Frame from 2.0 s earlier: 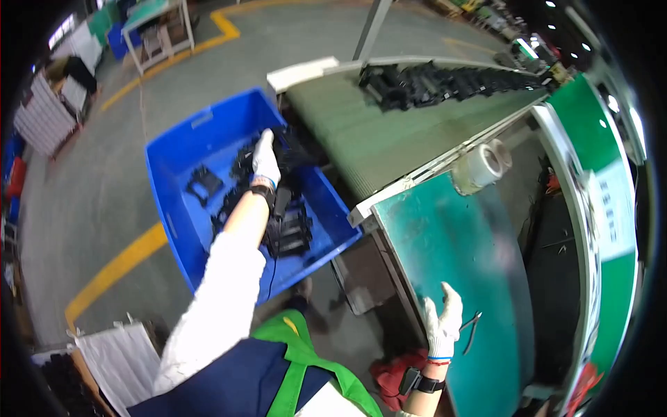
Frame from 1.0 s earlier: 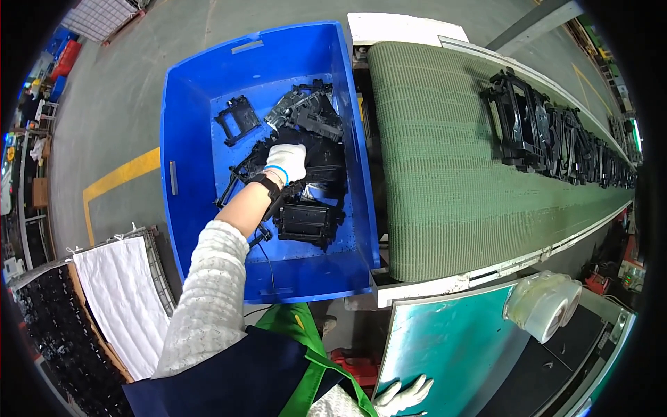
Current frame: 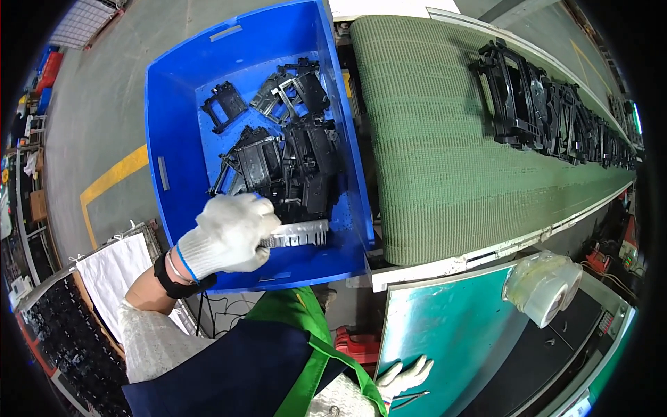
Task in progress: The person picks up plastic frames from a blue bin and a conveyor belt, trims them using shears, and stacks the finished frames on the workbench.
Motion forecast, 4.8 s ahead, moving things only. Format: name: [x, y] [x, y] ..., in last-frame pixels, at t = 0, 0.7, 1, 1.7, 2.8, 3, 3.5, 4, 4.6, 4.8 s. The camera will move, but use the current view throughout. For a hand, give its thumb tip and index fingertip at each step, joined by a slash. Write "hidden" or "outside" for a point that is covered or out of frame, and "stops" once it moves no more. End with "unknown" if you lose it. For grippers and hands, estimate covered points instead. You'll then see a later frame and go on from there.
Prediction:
small metal shears: [410, 399] [410, 399] [410, 399] [410, 399] [410, 399] [410, 399] [414, 385] outside outside outside
black plastic frame: [292, 234] [243, 238] [223, 234] [414, 388] [435, 342] [436, 341] [453, 334] [462, 325] stops
black plastic frame: [313, 156] [324, 156] [315, 159] outside [435, 407] [435, 407] [435, 407] [435, 407] [443, 408] [444, 406]
left hand: [257, 241]/[265, 227] [231, 260]/[227, 246] [214, 262]/[211, 248] [411, 404]/[431, 392] [455, 339]/[468, 316] [453, 344]/[459, 322] [464, 339]/[475, 321] [445, 400]/[464, 385] [433, 410]/[448, 397] [430, 410]/[449, 396]
right hand: [403, 361]/[426, 358] [297, 192]/[315, 181] [311, 191]/[315, 190] outside outside/[422, 416] [393, 397]/[413, 399] [396, 387]/[413, 386] outside outside outside

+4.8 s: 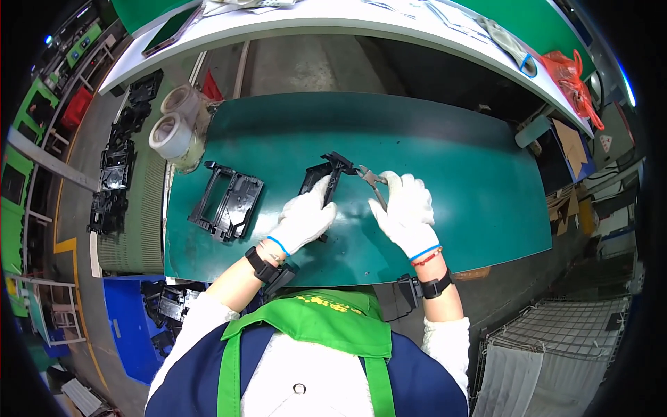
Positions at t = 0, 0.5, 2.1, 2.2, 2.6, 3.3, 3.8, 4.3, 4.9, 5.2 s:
small metal shears: [372, 183] [405, 185] [373, 229] [373, 228] [393, 214] [329, 219] hidden hidden [263, 168] [247, 178]
black plastic frame: [226, 202] [226, 202] [226, 202] [226, 202] [226, 202] [236, 193] [219, 129] [214, 123] stops
black plastic frame: [323, 186] [324, 194] [318, 179] [318, 179] [318, 187] [316, 181] [253, 144] [226, 115] [224, 126] [224, 126]
black plastic frame: [106, 212] [106, 212] [106, 212] [106, 212] [106, 212] [106, 212] [106, 212] [106, 212] [108, 221] [106, 233]
black plastic frame: hidden hidden hidden hidden hidden [107, 213] [107, 213] [107, 213] [124, 216] [133, 225]
left hand: [331, 205]/[324, 176] [338, 217]/[331, 188] [281, 171]/[300, 166] [282, 171]/[300, 166] [289, 177]/[307, 176] [207, 200]/[203, 178] [210, 129]/[217, 112] [142, 177]/[132, 167] [121, 231]/[123, 231] [118, 248]/[122, 243]
right hand: [377, 204]/[388, 179] [388, 196]/[397, 191] [362, 239]/[380, 226] [361, 238]/[379, 225] [370, 227]/[382, 220] [328, 228]/[321, 203] [264, 179]/[265, 155] [242, 159]/[244, 136] [261, 183]/[265, 161] [243, 197]/[248, 176]

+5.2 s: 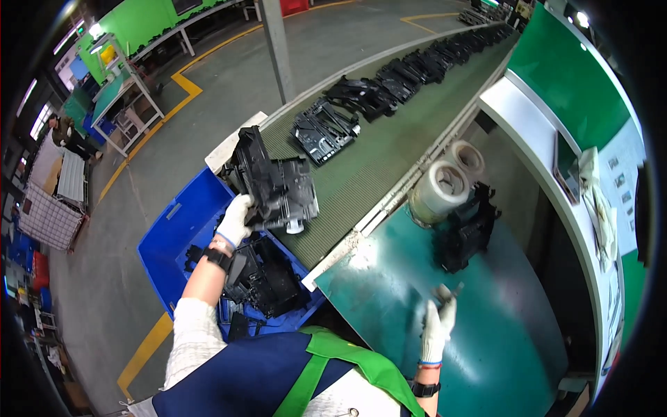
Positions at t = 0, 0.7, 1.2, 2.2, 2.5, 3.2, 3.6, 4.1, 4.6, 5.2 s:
small metal shears: [451, 297] hidden hidden [446, 320] [457, 309] [468, 333] [442, 337] [477, 358] hidden hidden
black plastic frame: [253, 170] [397, 289] [411, 302] [411, 304] [418, 288] [416, 304] [412, 306] [416, 309] [478, 296] [478, 225]
black plastic frame: [290, 194] [423, 327] [489, 366] [492, 368] [492, 368] [492, 368] [492, 368] [492, 368] [501, 352] [488, 250]
left hand: [254, 198]/[261, 196] [401, 320]/[409, 308] [397, 295]/[395, 277] [407, 295]/[406, 290] [419, 311]/[418, 292] [422, 333]/[427, 307] [417, 339]/[432, 313] [418, 344]/[435, 316] [481, 296]/[493, 269] [469, 244]/[472, 236]
right hand: [430, 301]/[445, 285] [441, 350]/[450, 327] [499, 376]/[518, 365] [437, 336]/[445, 330] [449, 321]/[467, 308] [454, 335]/[454, 334] [437, 338]/[429, 341] [459, 365]/[470, 358] [473, 370]/[489, 357] [467, 275]/[484, 261]

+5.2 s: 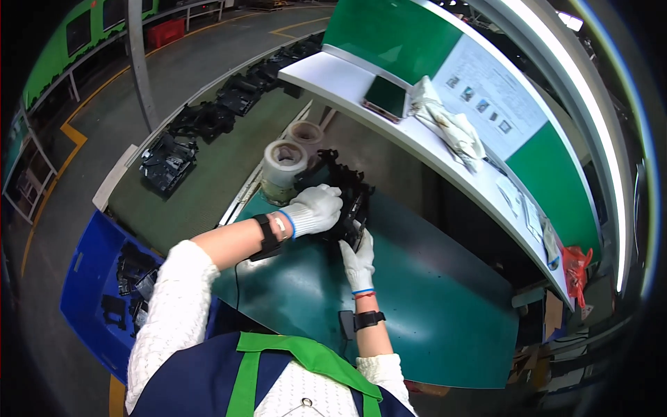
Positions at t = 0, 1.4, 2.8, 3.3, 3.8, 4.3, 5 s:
small metal shears: hidden [392, 302] [405, 328] [411, 301] [409, 305] [416, 300] [405, 326]
black plastic frame: [168, 164] [137, 165] [294, 269] stops
black plastic frame: hidden [145, 160] [364, 318] [358, 321] [358, 316] [367, 312] [384, 285]
left hand: [329, 211]/[332, 205] [161, 181]/[147, 174] [325, 279]/[310, 258] [360, 302]/[374, 288] [362, 299]/[381, 292] [364, 301]/[384, 292] [369, 277]/[367, 271]
right hand: [343, 242]/[355, 224] [375, 307]/[388, 291] [397, 331]/[403, 322] [413, 311]/[417, 291] [408, 316]/[403, 298] [423, 311]/[419, 298] [395, 328]/[412, 318]

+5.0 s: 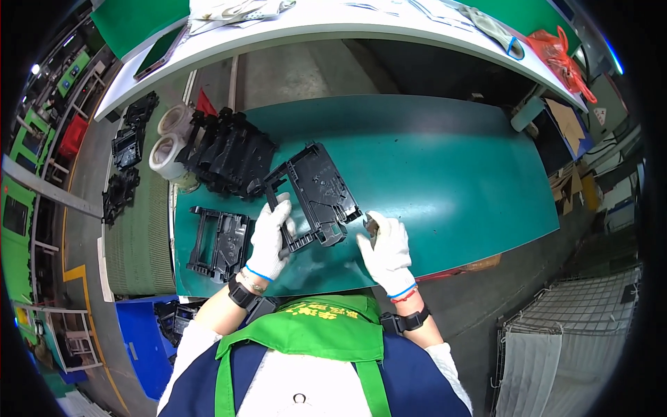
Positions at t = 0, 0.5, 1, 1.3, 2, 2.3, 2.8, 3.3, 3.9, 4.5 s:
small metal shears: [371, 227] [408, 207] [390, 200] [379, 195] [350, 184] [345, 188] [337, 194] [330, 200] [322, 216] [322, 225]
black plastic frame: [219, 244] [219, 244] [219, 244] [224, 240] [275, 162] [257, 152] [234, 152] hidden hidden hidden
black plastic frame: [314, 198] [315, 206] [334, 213] [365, 195] [325, 168] [288, 156] [263, 152] [269, 150] stops
black plastic frame: [118, 194] [118, 194] [118, 194] [118, 194] [118, 194] [118, 194] [118, 194] [118, 194] [109, 211] [112, 217]
black plastic frame: [121, 195] [121, 195] [121, 195] [121, 195] [121, 195] [121, 195] [121, 195] [121, 195] [121, 195] [128, 212]
left hand: [285, 202]/[289, 196] [295, 203]/[296, 200] [278, 237]/[278, 227] [204, 244]/[196, 228] [277, 151]/[270, 131] [258, 140]/[252, 127] [220, 184]/[207, 167] [135, 266]/[134, 267] [116, 215]/[125, 219] [122, 224]/[126, 221]
right hand: [363, 236]/[371, 215] [387, 220]/[396, 209] [337, 256]/[327, 236] [365, 236]/[360, 215] [327, 201]/[333, 177] [288, 186]/[294, 165] [282, 192]/[285, 166] [325, 209]/[326, 186] [311, 222]/[320, 204] [308, 230]/[320, 213]

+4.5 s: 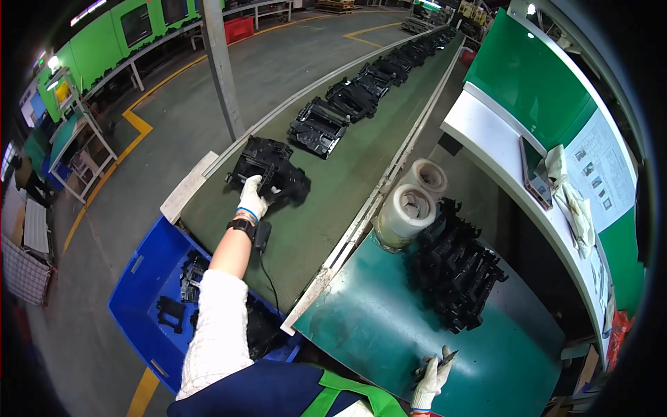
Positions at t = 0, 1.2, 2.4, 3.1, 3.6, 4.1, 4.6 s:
small metal shears: [446, 360] [463, 381] [408, 346] [438, 328] [449, 349] [426, 358] [449, 371]
black plastic frame: [261, 165] [368, 328] [390, 334] [412, 324] [403, 337] stops
black plastic frame: [287, 185] [438, 382] [491, 380] stops
left hand: [255, 176]/[261, 177] [342, 332]/[345, 322] [369, 320]/[366, 311] [404, 344]/[401, 323] [406, 363]/[408, 336] [406, 362]/[419, 335] [406, 362]/[418, 335]
right hand: [436, 357]/[448, 349] [454, 386]/[452, 378] [413, 357]/[419, 342] [434, 336]/[446, 324] [437, 353]/[435, 351] [421, 358]/[414, 357] [434, 380]/[434, 375]

